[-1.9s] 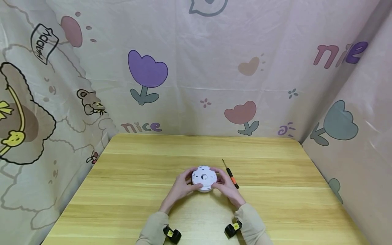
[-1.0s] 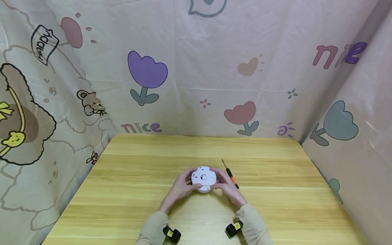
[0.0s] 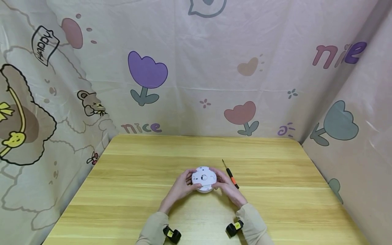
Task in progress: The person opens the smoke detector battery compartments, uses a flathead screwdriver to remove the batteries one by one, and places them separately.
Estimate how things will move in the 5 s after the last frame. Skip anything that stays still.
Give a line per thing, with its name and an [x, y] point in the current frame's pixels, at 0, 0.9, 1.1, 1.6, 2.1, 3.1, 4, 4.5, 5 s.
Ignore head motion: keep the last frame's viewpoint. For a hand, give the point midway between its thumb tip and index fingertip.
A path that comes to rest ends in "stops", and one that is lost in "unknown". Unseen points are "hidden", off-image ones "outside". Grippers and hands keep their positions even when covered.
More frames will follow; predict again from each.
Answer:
white oblong cover plate: [204, 178] [204, 178] [204, 178] [205, 178] [205, 178] [204, 179] [205, 178] [209, 177] [214, 173]
right hand: [207, 179] [207, 180] [207, 180] [206, 180] [207, 180] [205, 182] [206, 182] [209, 181] [216, 178]

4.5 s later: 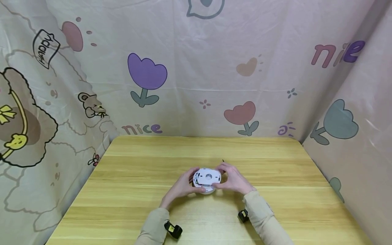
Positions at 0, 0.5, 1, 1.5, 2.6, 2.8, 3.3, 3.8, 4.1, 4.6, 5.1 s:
white oblong cover plate: [209, 177] [215, 174] [222, 170] [233, 167] [249, 166] stops
right hand: [210, 181] [216, 178] [224, 175] [235, 173] [251, 170] [251, 171] [251, 173] [252, 169] [252, 168] [251, 167] [243, 172]

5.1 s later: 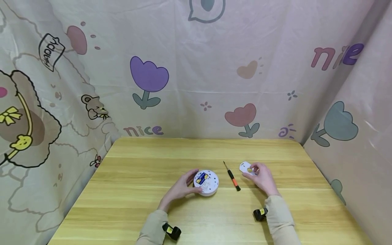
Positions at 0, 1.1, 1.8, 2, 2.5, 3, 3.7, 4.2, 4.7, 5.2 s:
black and orange screwdriver: [233, 178] [233, 178] [233, 176] [233, 176] [232, 172] [234, 168] [236, 165] [234, 167] stops
right hand: [244, 173] [230, 181] [230, 180] [230, 181] [230, 177] [232, 170] [235, 168] [232, 169] stops

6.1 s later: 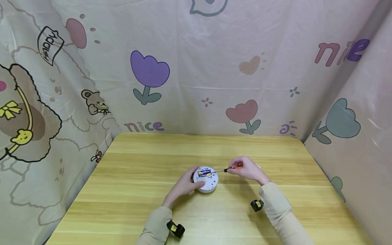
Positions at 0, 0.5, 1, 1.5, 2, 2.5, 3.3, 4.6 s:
black and orange screwdriver: [228, 169] [228, 170] [227, 170] [224, 169] [221, 169] [220, 169] [218, 169] [225, 170]
right hand: [225, 172] [224, 173] [223, 173] [220, 172] [218, 170] [217, 171] [216, 171] [223, 172]

